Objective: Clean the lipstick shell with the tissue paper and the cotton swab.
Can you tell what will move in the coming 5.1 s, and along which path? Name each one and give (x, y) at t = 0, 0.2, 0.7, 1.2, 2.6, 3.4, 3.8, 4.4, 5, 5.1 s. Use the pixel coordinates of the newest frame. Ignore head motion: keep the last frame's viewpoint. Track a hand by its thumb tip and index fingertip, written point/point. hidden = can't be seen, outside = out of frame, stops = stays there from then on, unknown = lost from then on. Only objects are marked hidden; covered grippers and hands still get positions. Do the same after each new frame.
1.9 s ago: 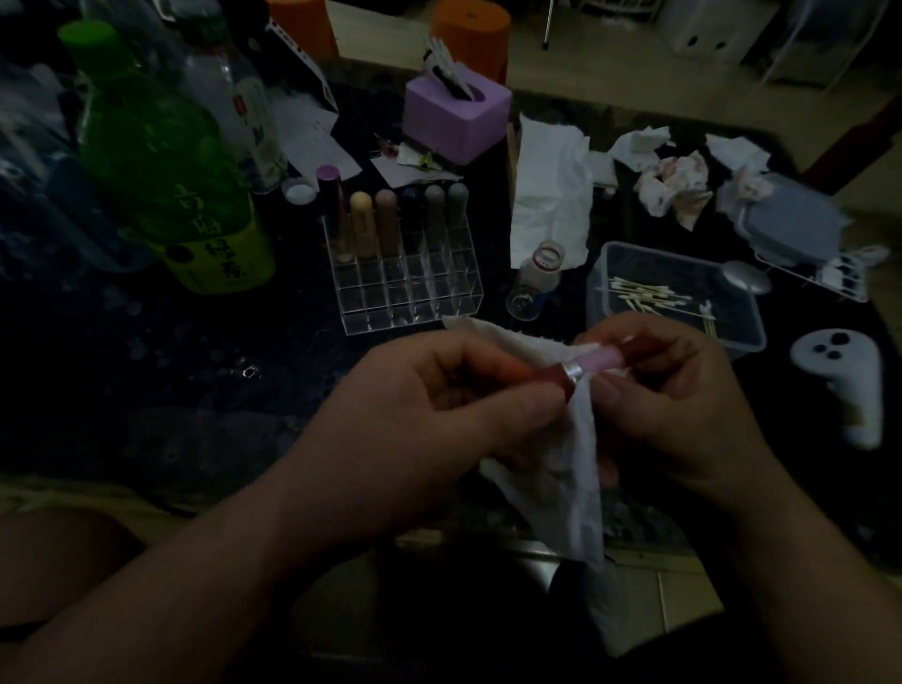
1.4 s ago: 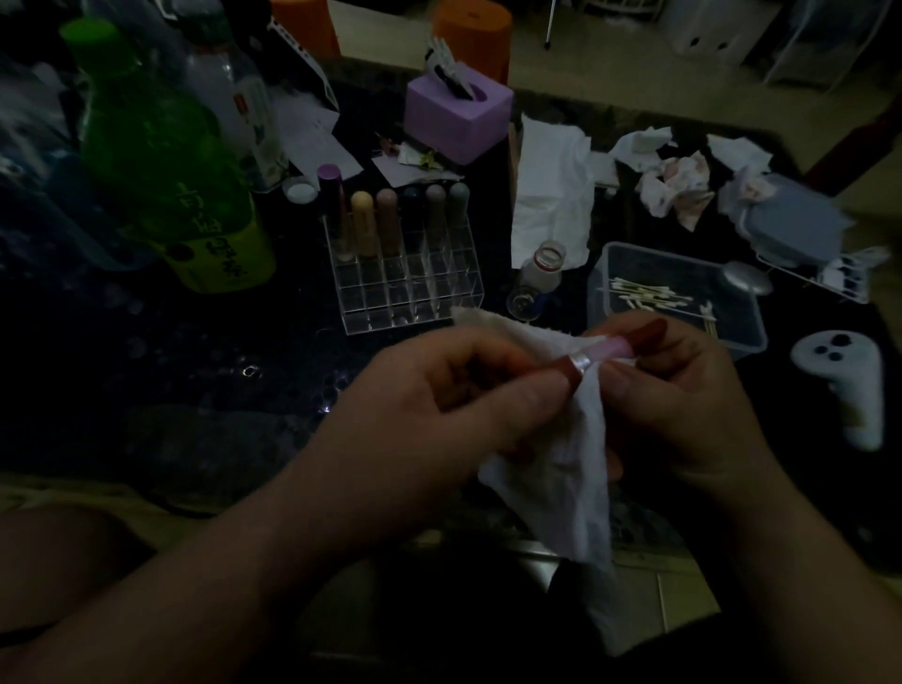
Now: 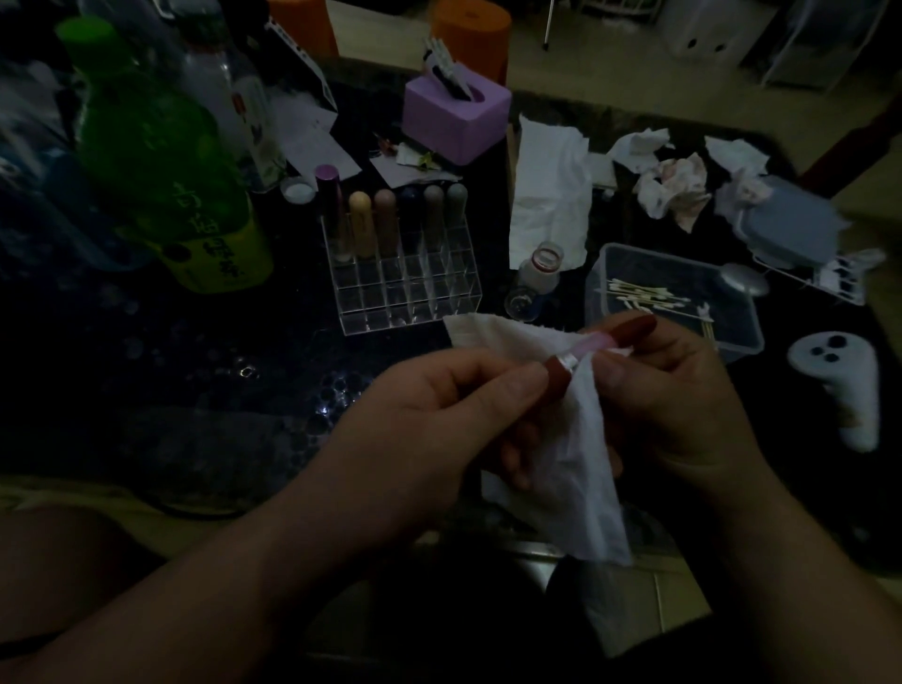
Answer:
dark red lipstick with pink inner tube: (567, 362) (561, 364) (559, 367) (571, 371) (401, 276) (485, 352) (491, 352) (366, 284) (403, 324) (418, 332)
dark red lipstick cap: hidden hidden hidden hidden hidden hidden hidden (446, 388) (483, 281) (470, 299)
white tissue sheet with red-stained corner: (567, 444) (554, 449) (564, 458) (585, 459) (509, 465) (541, 476) stops
left hand: (582, 397)/(561, 411) (552, 397)/(553, 404) (551, 415)/(546, 404) (573, 405)/(574, 422) (415, 303)/(413, 298) (494, 392)/(494, 371) (483, 379)/(511, 385) (390, 308)/(377, 301) (414, 347)/(413, 330) (429, 356)/(427, 337)
right hand: (572, 367)/(574, 367) (568, 363)/(570, 365) (550, 382)/(575, 370) (560, 380)/(591, 370) (544, 424)/(538, 402) (494, 353)/(485, 348) (503, 346)/(493, 343) (411, 415)/(444, 397) (492, 275)/(465, 296) (485, 289)/(456, 316)

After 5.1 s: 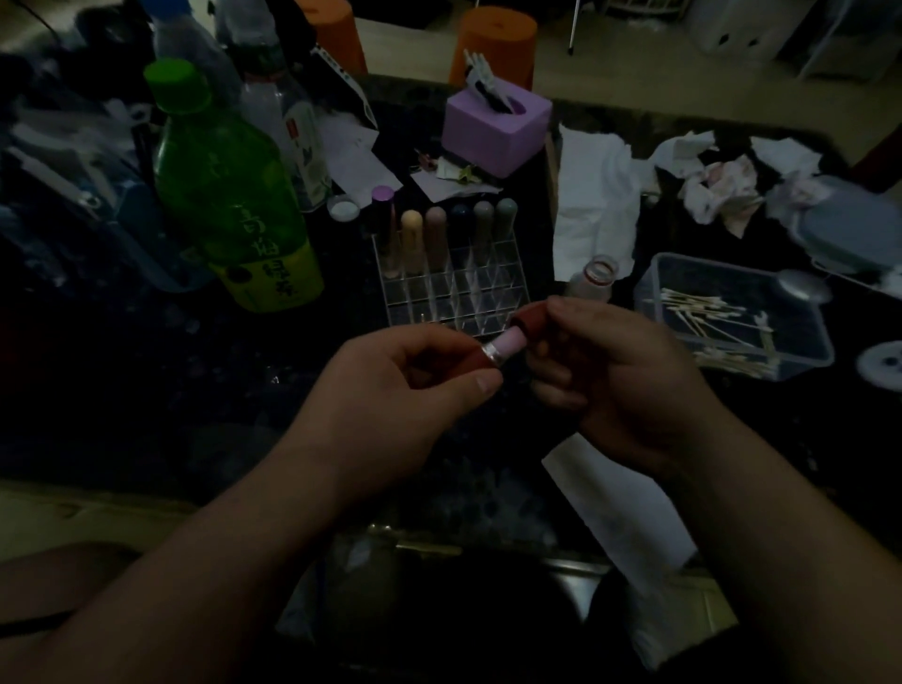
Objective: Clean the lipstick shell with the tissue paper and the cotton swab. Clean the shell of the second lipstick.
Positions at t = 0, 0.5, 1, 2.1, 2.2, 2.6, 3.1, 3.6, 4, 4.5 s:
dark red lipstick with pink inner tube: (489, 354) (491, 351) (495, 353) hidden hidden hidden hidden (512, 314) stops
dark red lipstick cap: (531, 317) (523, 336) (516, 333) (515, 288) (512, 293) stops
gray lipstick with red tip: (503, 240) (503, 240) (503, 240) (503, 240) (503, 240) (505, 246) (524, 197) (541, 383) (509, 359) (491, 373)
gray lipstick cap: (506, 212) (506, 212) (506, 212) (506, 212) (506, 212) (507, 217) (549, 163) (580, 363) (630, 348) (577, 374)
left hand: (497, 377)/(494, 357) (505, 357)/(517, 356) (504, 375)/(512, 360) (494, 375)/(467, 307) (490, 343)/(469, 295) (481, 291)/(480, 293) (495, 296)/(482, 276) (555, 399)/(542, 376) (522, 383)/(511, 358) (503, 386)/(489, 369)
right hand: (550, 307)/(521, 335) (544, 327)/(516, 337) (494, 353)/(501, 336) (517, 287)/(515, 266) (510, 289)/(509, 281) (507, 214)/(503, 174) (547, 165)/(542, 127) (570, 365)/(572, 340) (641, 322)/(645, 344) (594, 376)/(589, 365)

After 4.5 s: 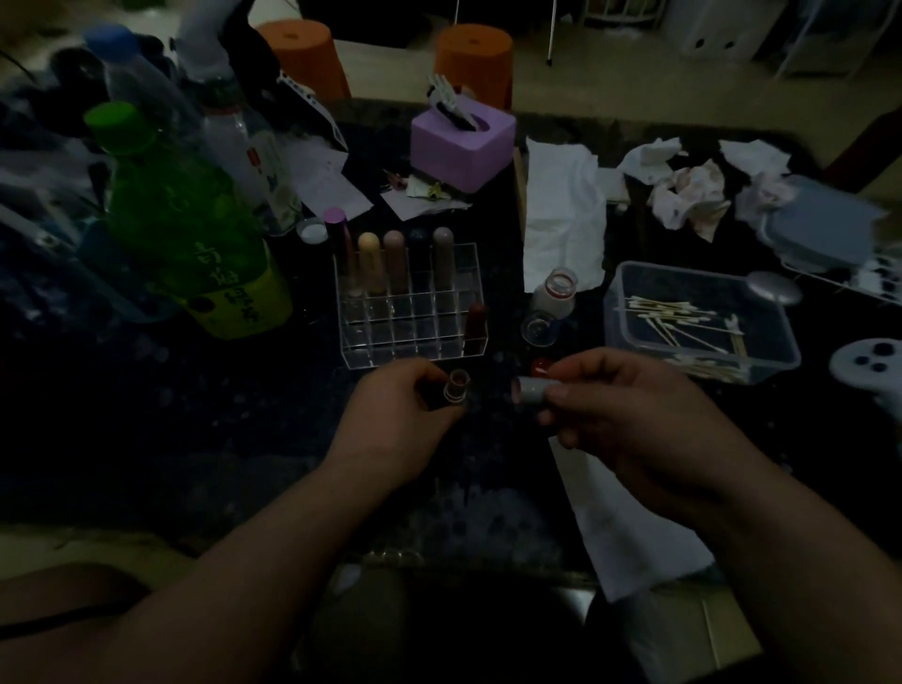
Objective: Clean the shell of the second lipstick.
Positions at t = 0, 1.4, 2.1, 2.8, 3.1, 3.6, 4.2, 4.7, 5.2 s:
white tissue sheet with red-stained corner: (627, 522) (627, 522) (627, 522) (627, 522) (627, 522) (627, 522) (635, 518) (630, 541) (605, 626)
gray lipstick with red tip: (455, 391) (432, 370) (463, 376) (459, 381) (457, 372) (438, 358) (473, 405) (532, 472) (543, 520)
gray lipstick cap: (533, 391) hidden hidden hidden hidden hidden (489, 397) stops
left hand: (468, 404)/(454, 386) (477, 396)/(471, 388) (475, 357)/(477, 356) (469, 357)/(488, 371) (472, 356)/(495, 369) (474, 343)/(485, 342) (502, 422)/(499, 429) (559, 492)/(554, 496) (553, 560)/(562, 524)
right hand: (550, 391)/(546, 380) (474, 424)/(466, 362) (460, 392)/(471, 382) (474, 406)/(468, 423) (492, 391)/(474, 432) (499, 385)/(465, 411) (630, 419)/(633, 425) (618, 489)/(650, 509) (589, 501)/(551, 512)

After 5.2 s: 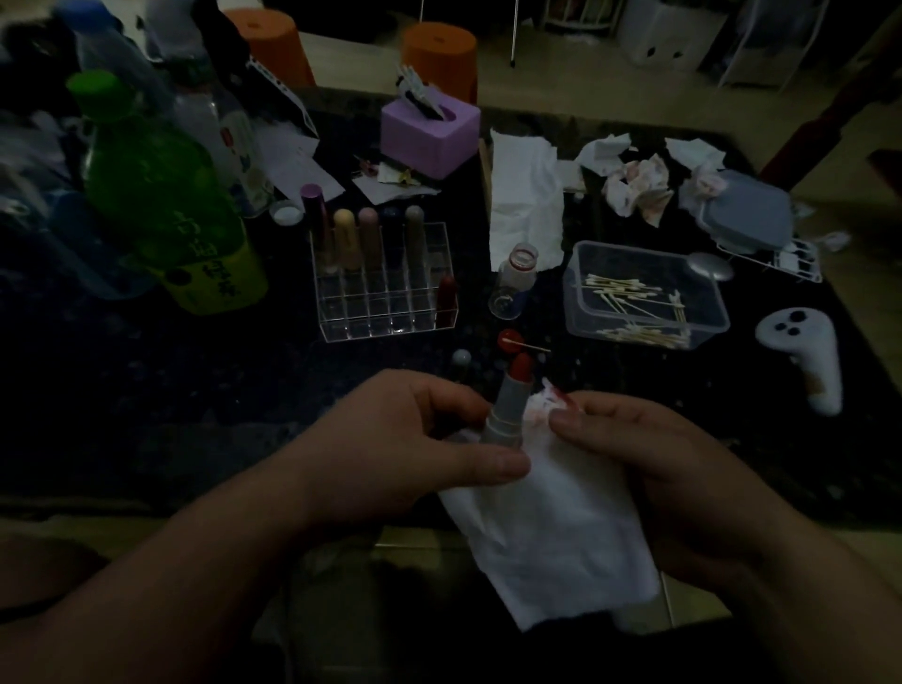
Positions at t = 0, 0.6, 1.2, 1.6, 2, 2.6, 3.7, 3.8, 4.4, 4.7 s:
white tissue sheet with red-stained corner: (558, 508) (515, 473) (509, 477) (508, 494) (532, 451) (520, 429) (515, 425) (519, 426) (532, 426) (520, 425)
gray lipstick with red tip: (506, 419) (491, 401) (504, 406) (507, 414) (520, 408) (529, 393) (526, 377) (529, 376) (532, 376) (522, 371)
left hand: (517, 469)/(525, 446) (513, 443)/(510, 428) (519, 462)/(517, 442) (521, 477)/(519, 455) (489, 429)/(524, 445) (507, 398)/(531, 425) (520, 416)/(511, 370) (524, 414)/(511, 371) (514, 381)/(532, 403) (536, 414)/(514, 378)
right hand: (546, 420)/(515, 440) (531, 407)/(522, 419) (529, 442)/(494, 409) (522, 434)/(512, 427) (537, 418)/(526, 396) (560, 417)/(540, 385) (529, 397)/(545, 382) (531, 399)/(544, 382) (546, 389)/(539, 382) (523, 385)/(527, 378)

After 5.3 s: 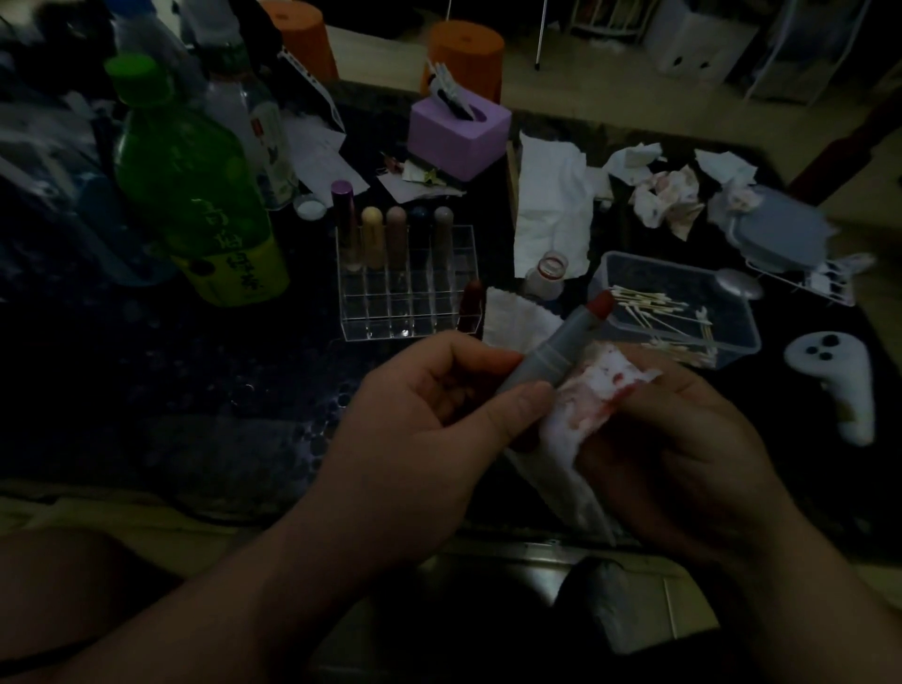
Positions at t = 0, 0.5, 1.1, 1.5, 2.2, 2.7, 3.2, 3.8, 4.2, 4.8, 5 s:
white tissue sheet with red-stained corner: (567, 420) (570, 452) (575, 469) (593, 468) (575, 465) (577, 461) (575, 457) (596, 452) (601, 453) (590, 448) (587, 447)
gray lipstick with red tip: (554, 355) (561, 376) (561, 409) (559, 427) (560, 422) (577, 412) (568, 410) (589, 412) (580, 418) (560, 431) (553, 429)
left hand: (543, 404)/(539, 374) (559, 433)/(541, 390) (556, 465)/(548, 410) (549, 438)/(569, 474) (570, 479)/(523, 425) (576, 452)/(563, 402) (567, 462)/(575, 411) (573, 439)/(594, 409) (581, 457)/(579, 415) (574, 469)/(570, 430) (591, 466)/(548, 425)
right hand: (582, 372)/(527, 353) (553, 422)/(585, 403) (589, 439)/(585, 405) (586, 444)/(576, 414) (587, 435)/(580, 397) (607, 438)/(595, 400) (608, 429)/(609, 399) (651, 396)/(625, 370) (639, 397)/(626, 373) (597, 431)/(612, 397) (594, 428)/(607, 395)

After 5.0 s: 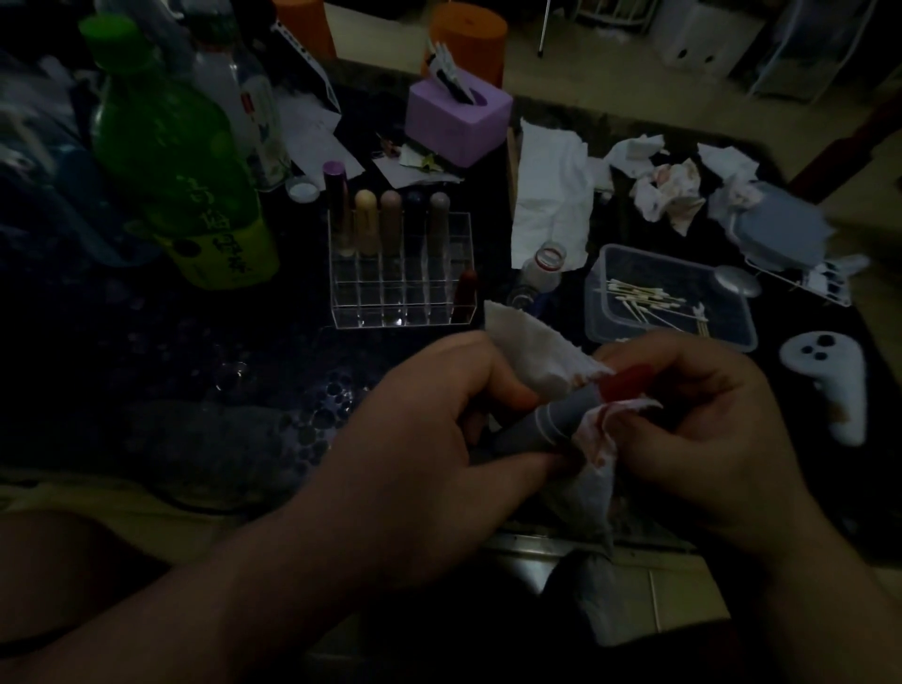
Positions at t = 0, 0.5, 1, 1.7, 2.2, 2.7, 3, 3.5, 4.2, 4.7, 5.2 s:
white tissue sheet with red-stained corner: (582, 444) (537, 473) (554, 488) (528, 462) (543, 458) (610, 492) (614, 480) (577, 470) (550, 423) (527, 413) (547, 456)
gray lipstick with red tip: (547, 424) (513, 381) (405, 330) (411, 334) (417, 321) stops
gray lipstick cap: (478, 358) (478, 358) (478, 358) (478, 358) (478, 358) (519, 353) (549, 348) (525, 361) (506, 352) (497, 354) (506, 356)
left hand: (584, 463)/(541, 420) (530, 437)/(515, 401) (422, 349)/(410, 325) (427, 349)/(412, 329) (436, 393)/(418, 392) (490, 385)/(504, 331) (568, 334)/(566, 342) (517, 340)/(542, 362) (507, 316)/(503, 368) (495, 319)/(511, 357) (512, 387)/(515, 333)
right hand: (589, 424)/(604, 390) (548, 407)/(502, 374) (535, 451)/(525, 460) (520, 403)/(551, 430) (534, 409)/(563, 432) (591, 419)/(630, 437) (600, 407)/(599, 410) (574, 366)/(564, 350) (544, 343)/(550, 361) (515, 376)/(527, 320) (551, 371)/(529, 324)

